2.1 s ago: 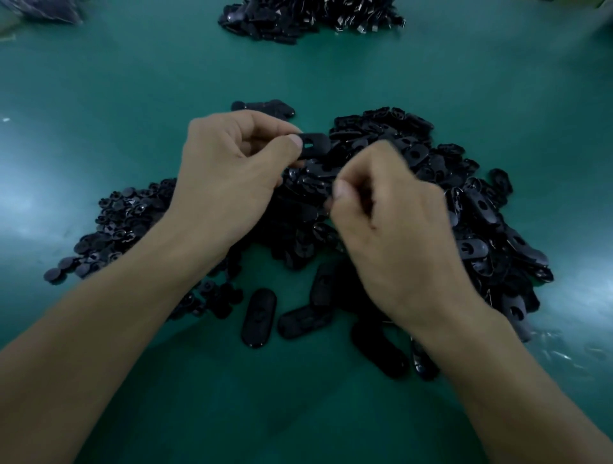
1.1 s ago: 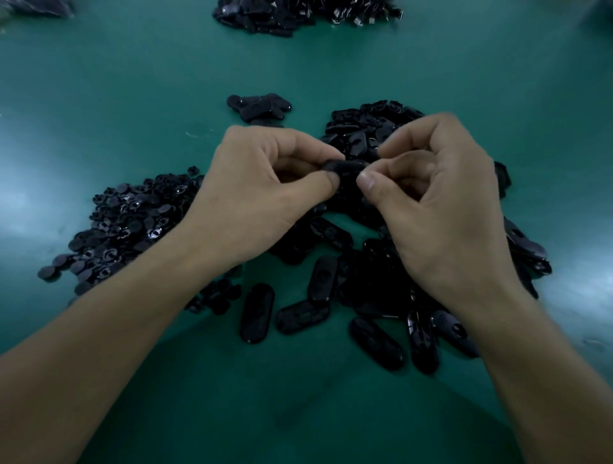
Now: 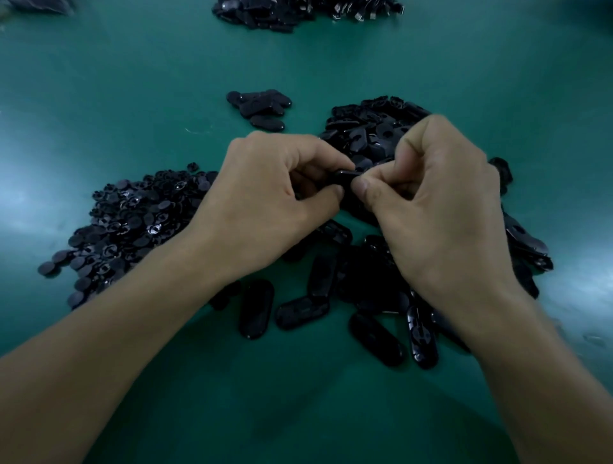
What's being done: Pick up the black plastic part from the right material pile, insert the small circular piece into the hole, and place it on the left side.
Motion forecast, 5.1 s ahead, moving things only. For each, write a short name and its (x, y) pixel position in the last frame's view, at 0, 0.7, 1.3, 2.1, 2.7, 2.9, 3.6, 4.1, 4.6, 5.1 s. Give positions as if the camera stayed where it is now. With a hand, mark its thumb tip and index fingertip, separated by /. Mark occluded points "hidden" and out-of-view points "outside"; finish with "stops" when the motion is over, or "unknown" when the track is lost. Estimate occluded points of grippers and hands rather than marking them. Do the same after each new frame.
black oval plastic part: (345, 177) (345, 183) (335, 174) (344, 165) (340, 169) (338, 167) (260, 99) (263, 104) stops
black oval plastic part: hidden hidden hidden hidden hidden hidden hidden (335, 207) (346, 159) (339, 169)
left hand: (340, 190)/(356, 171) (350, 199)/(355, 176) (342, 184)/(347, 171) (344, 175)/(346, 154) (342, 173)/(345, 163) (342, 168)/(344, 158) (248, 95)/(251, 93) (263, 96)/(255, 98) (314, 86)/(333, 136) (329, 158)/(335, 156)
right hand: (357, 177)/(396, 177) (354, 186)/(413, 184) (346, 175)/(352, 155) (350, 177)/(360, 163) (348, 176)/(355, 161) (354, 172)/(354, 159) (325, 209)/(334, 203) (333, 202)/(325, 198) (363, 168)/(354, 142) (344, 173)/(358, 158)

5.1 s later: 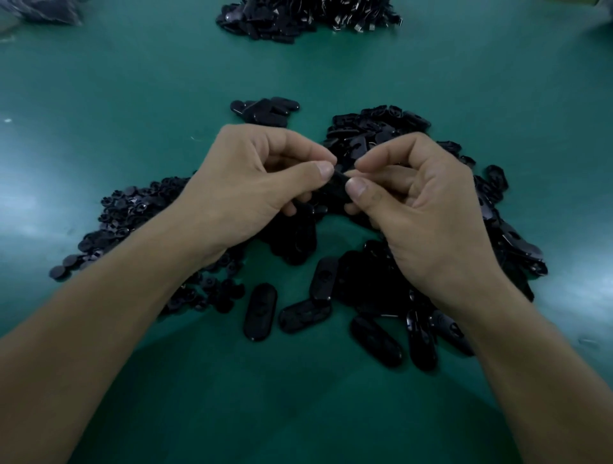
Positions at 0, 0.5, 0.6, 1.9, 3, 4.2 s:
black oval plastic part: (339, 179) (285, 119) (258, 104) (309, 161) (330, 164) (337, 194)
small black round insert: hidden hidden hidden (351, 189) (361, 174) hidden
left hand: (329, 168)/(335, 166) (291, 117)/(293, 122) (261, 100)/(268, 107) (307, 158)/(303, 146) (327, 176)/(327, 153) (339, 207)/(349, 185)
right hand: (344, 183)/(357, 169) (310, 201)/(310, 181) (275, 229)/(273, 214) (347, 191)/(358, 197) (359, 174)/(395, 149) (342, 196)/(392, 192)

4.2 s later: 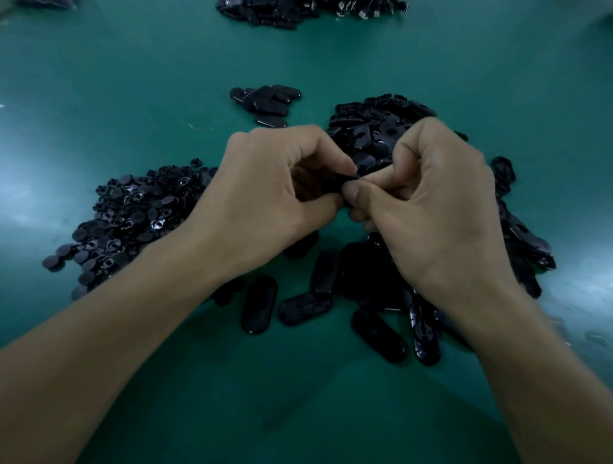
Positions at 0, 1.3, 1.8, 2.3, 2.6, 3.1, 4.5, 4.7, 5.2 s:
black oval plastic part: (340, 182) (345, 161) (348, 172) (344, 172) (343, 172) (342, 175) hidden hidden (259, 91)
left hand: (342, 196)/(352, 173) (347, 177)/(344, 156) (347, 182)/(345, 167) (345, 184)/(342, 167) (344, 184)/(342, 167) (341, 181)/(337, 168) (288, 89)/(279, 108) (321, 152)/(292, 158) (303, 225)/(298, 200)
right hand: (345, 185)/(399, 179) (348, 172)/(355, 164) (349, 180)/(359, 176) (344, 178)/(351, 172) (345, 180)/(354, 172) (348, 181)/(353, 175) (306, 218)/(311, 199) (306, 216)/(308, 207) (318, 207)/(314, 195)

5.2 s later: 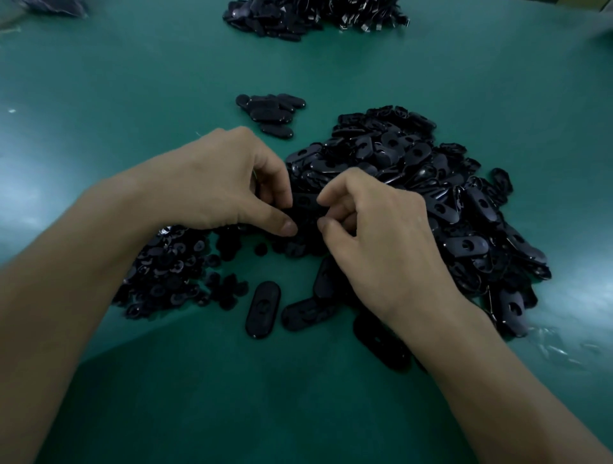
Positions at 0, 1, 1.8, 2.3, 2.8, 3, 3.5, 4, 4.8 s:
black oval plastic part: (305, 205) (331, 176) (345, 172) (351, 163) (360, 168) (360, 172) (352, 182) (339, 178) (352, 185)
small black round insert: hidden hidden (375, 160) (377, 166) (372, 173) (370, 177) hidden hidden hidden
left hand: (304, 233)/(300, 208) (332, 175)/(333, 153) (338, 183)/(336, 158) (350, 172)/(343, 150) (350, 182)/(353, 158) (350, 186)/(352, 158) (351, 195)/(360, 170) (338, 187)/(341, 168) (360, 199)/(353, 176)
right hand: (319, 216)/(316, 204) (347, 175)/(340, 176) (375, 156)/(370, 149) (373, 164)/(386, 141) (374, 172)/(412, 159) (371, 174)/(408, 161) (358, 188)/(408, 185) (353, 183)/(366, 172) (353, 193)/(363, 182)

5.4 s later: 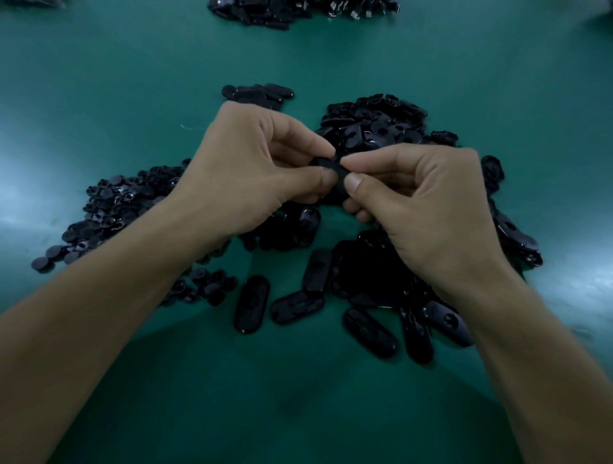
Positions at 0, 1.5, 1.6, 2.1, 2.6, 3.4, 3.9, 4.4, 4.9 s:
black oval plastic part: (331, 172) hidden (261, 98) stops
black oval plastic part: hidden (336, 153) (334, 157) (333, 156) (337, 157) (275, 114) (294, 102) (296, 118) (321, 151)
small black round insert: hidden hidden hidden hidden hidden (269, 244) (269, 240) (308, 204) (352, 162)
left hand: (335, 178)/(331, 158) (302, 89)/(298, 137) (316, 99)/(309, 162) (324, 145)/(316, 154) (327, 151)/(331, 154) (273, 64)/(282, 93) (298, 111)/(294, 107) (293, 120)/(288, 107) (318, 160)/(322, 140)
right hand: (349, 176)/(341, 158) (345, 163)/(363, 157) (346, 164)/(355, 158) (342, 160)/(346, 140) (344, 158)/(349, 130) (301, 229)/(298, 219) (265, 235)/(264, 227) (264, 227)/(258, 224) (355, 156)/(349, 156)

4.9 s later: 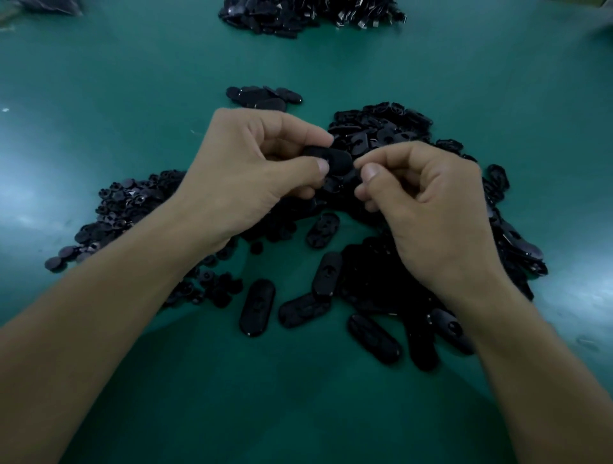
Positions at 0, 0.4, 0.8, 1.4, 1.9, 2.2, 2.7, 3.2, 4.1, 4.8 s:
black oval plastic part: (328, 159) (333, 165) (342, 168) (344, 176) (330, 172) (340, 168) (343, 172) (347, 178) (327, 153) (273, 109)
left hand: (325, 168)/(329, 148) (329, 179)/(341, 151) (336, 187)/(344, 158) (345, 195)/(354, 172) (332, 179)/(338, 166) (334, 177)/(342, 165) (342, 184)/(342, 164) (348, 190)/(346, 172) (320, 153)/(313, 144) (274, 105)/(263, 100)
right hand: (362, 165)/(356, 165) (352, 169)/(347, 159) (355, 174)/(398, 162) (353, 186)/(397, 184) (343, 179)/(364, 186) (348, 175)/(344, 153) (347, 180)/(358, 177) (348, 186)/(361, 183) (363, 170)/(359, 153) (312, 217)/(323, 201)

